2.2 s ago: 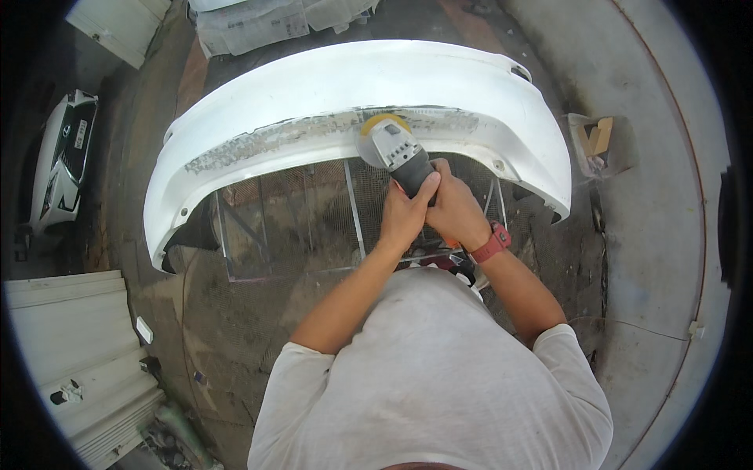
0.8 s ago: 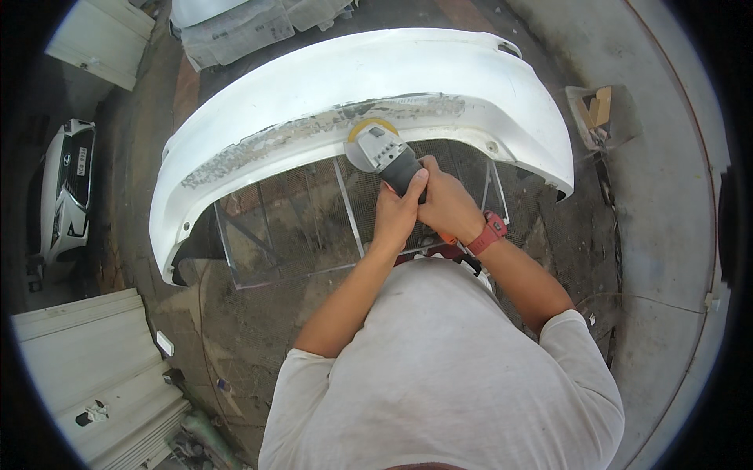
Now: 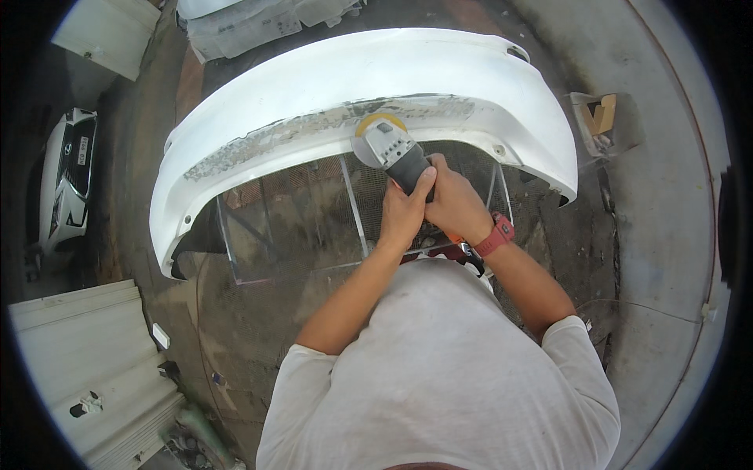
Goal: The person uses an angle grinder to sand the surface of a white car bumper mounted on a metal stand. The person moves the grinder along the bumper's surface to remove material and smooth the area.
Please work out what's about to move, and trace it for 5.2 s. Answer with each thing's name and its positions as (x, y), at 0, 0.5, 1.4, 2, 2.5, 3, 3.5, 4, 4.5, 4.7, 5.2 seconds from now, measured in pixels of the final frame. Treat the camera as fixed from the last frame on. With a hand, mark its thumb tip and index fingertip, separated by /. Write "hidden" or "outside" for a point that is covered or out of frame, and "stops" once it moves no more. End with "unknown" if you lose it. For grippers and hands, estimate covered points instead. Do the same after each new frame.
angle grinder with yellow disc: (397, 154) (372, 162) (345, 157) (341, 153) (357, 154) (378, 154) (407, 153) (426, 152) (451, 142) (443, 145) (420, 149)
left hand: (426, 172)/(418, 168) (406, 174)/(399, 172) (377, 173)/(370, 168) (373, 173)/(369, 169) (389, 172)/(383, 166) (406, 166)/(400, 162) (441, 169)/(433, 165) (458, 169)/(444, 163) (480, 165)/(466, 159) (472, 165)/(455, 159) (454, 165)/(439, 161)
right hand: (419, 195)/(429, 170) (398, 199)/(405, 172) (369, 194)/(378, 169) (361, 196)/(374, 170) (375, 197)/(392, 171) (394, 194)/(412, 173) (427, 195)/(440, 172) (443, 189)/(454, 167) (464, 188)/(477, 169) (457, 187)/(468, 165) (441, 188)/(452, 164)

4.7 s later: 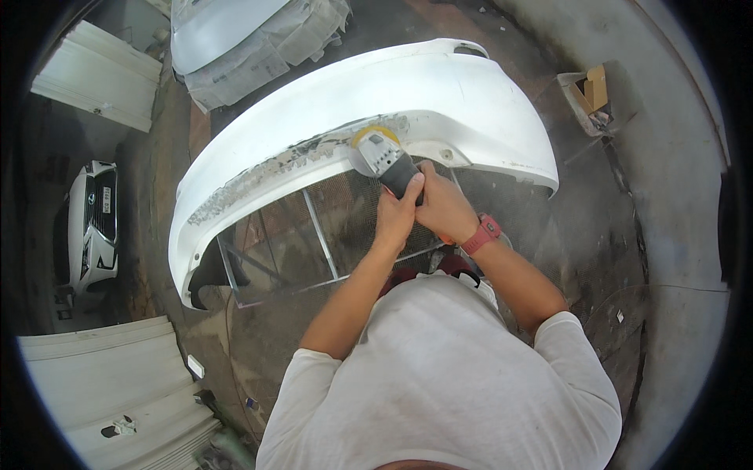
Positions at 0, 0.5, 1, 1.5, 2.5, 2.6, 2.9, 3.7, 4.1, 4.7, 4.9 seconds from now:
angle grinder with yellow disc: (389, 162) (369, 170) (367, 166) (367, 168) (382, 170) (365, 176) (298, 208) (240, 230) (239, 229) (231, 230) (229, 231)
left hand: (418, 175)/(409, 172) (400, 179)/(394, 177) (398, 176)/(392, 174) (400, 176)/(394, 173) (411, 195)/(394, 188) (393, 200)/(380, 189) (318, 225)/(317, 213) (248, 238)/(258, 230) (245, 238)/(259, 229) (240, 237)/(251, 229) (236, 236)/(248, 228)
right hand: (409, 199)/(419, 175) (394, 203)/(403, 178) (393, 199)/(400, 174) (393, 200)/(401, 177) (390, 220)/(401, 184) (375, 227)/(386, 187) (307, 252)/(314, 212) (249, 259)/(252, 230) (247, 259)/(250, 231) (240, 258)/(241, 232) (238, 258)/(239, 232)

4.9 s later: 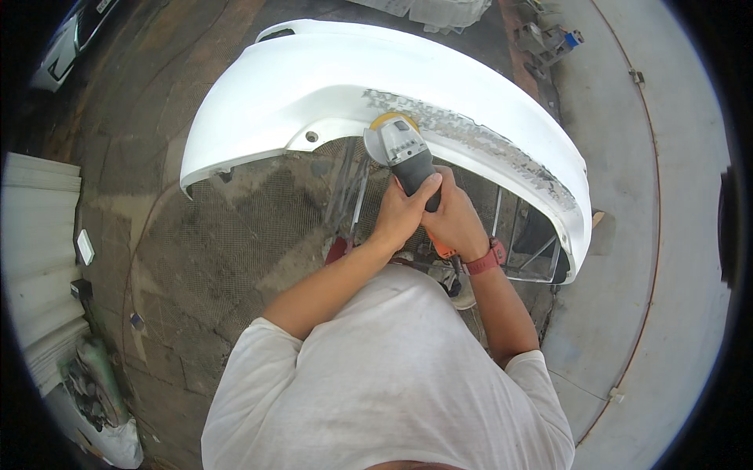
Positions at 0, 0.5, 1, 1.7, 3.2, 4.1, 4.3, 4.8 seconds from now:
angle grinder with yellow disc: (407, 155) (404, 145) (410, 145) (393, 145) (421, 154) (422, 151) (427, 156) (429, 161)
left hand: (435, 177)/(423, 169) (432, 172)/(421, 165) (435, 171)/(423, 164) (421, 165)/(413, 160) (444, 182)/(429, 172) (444, 178)/(429, 168) (448, 183)/(433, 175) (452, 187)/(438, 179)
right hand: (413, 199)/(430, 171) (409, 193)/(429, 167) (412, 193)/(432, 164) (398, 190)/(417, 164) (419, 201)/(438, 175) (420, 198)/(443, 170) (425, 203)/(447, 177) (425, 207)/(447, 182)

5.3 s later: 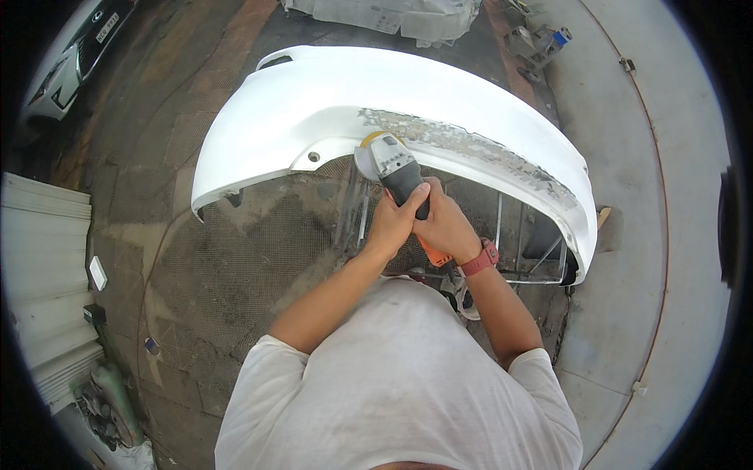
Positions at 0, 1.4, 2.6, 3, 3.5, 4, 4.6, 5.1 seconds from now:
angle grinder with yellow disc: (398, 170) (394, 173) (474, 215) (462, 187) (451, 184) (469, 191) (492, 202) (489, 193)
left hand: (422, 186)/(413, 182) (420, 186)/(411, 179) (490, 246)/(475, 228) (483, 208)/(468, 197) (472, 203)/(458, 196) (487, 214)/(473, 203) (510, 223)/(492, 212) (505, 213)/(489, 203)
right hand: (405, 212)/(421, 187) (402, 211)/(421, 189) (465, 271)/(490, 232) (461, 241)/(482, 203) (453, 242)/(470, 198) (465, 248)/(485, 209) (486, 252)/(505, 219) (489, 245)/(503, 208)

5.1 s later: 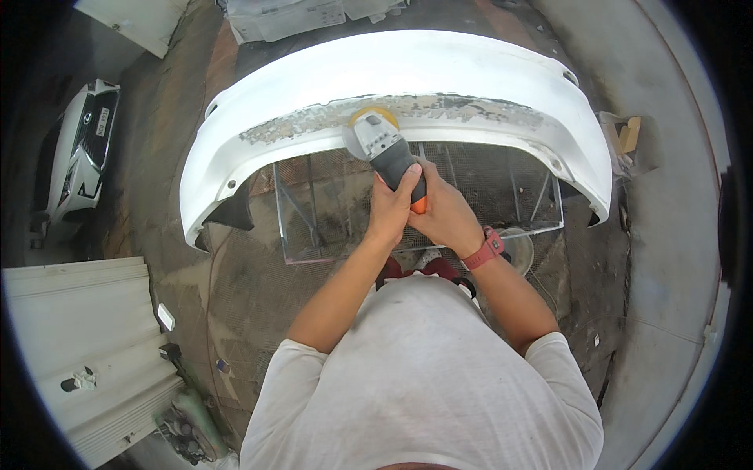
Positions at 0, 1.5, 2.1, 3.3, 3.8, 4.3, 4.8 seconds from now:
angle grinder with yellow disc: (387, 152) (274, 166) (267, 162) (274, 162) (265, 163) (261, 163) (315, 182)
left hand: (414, 166)/(405, 161) (285, 178)/(306, 165) (278, 171)/(297, 158) (280, 173)/(302, 158) (274, 173)/(297, 159) (270, 171)/(290, 157) (326, 221)/(341, 200)
right hand: (402, 210)/(416, 161) (290, 213)/(289, 161) (284, 206)/(279, 156) (290, 207)/(284, 157) (282, 206)/(277, 158) (281, 204)/(277, 156) (311, 247)/(336, 203)

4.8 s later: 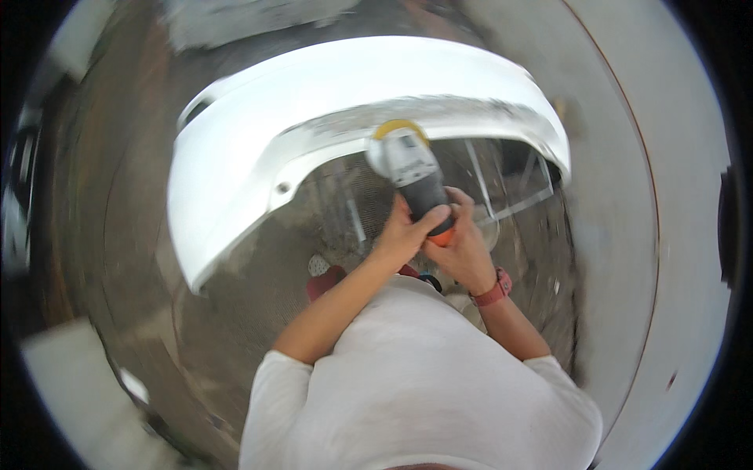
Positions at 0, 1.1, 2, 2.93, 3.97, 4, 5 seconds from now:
angle grinder with yellow disc: (414, 173) (521, 209) (480, 146) (459, 150) (437, 154) (436, 157) (418, 150)
left hand: (444, 207)/(433, 189) (533, 228)/(517, 216) (503, 161)/(483, 154) (481, 161)/(462, 158) (462, 165)/(443, 162) (461, 165)/(442, 163) (443, 159)/(426, 159)
right hand: (425, 238)/(449, 190) (519, 254)/(528, 220) (492, 189)/(496, 154) (485, 190)/(480, 154) (466, 198)/(463, 161) (466, 198)/(461, 162) (449, 193)/(442, 156)

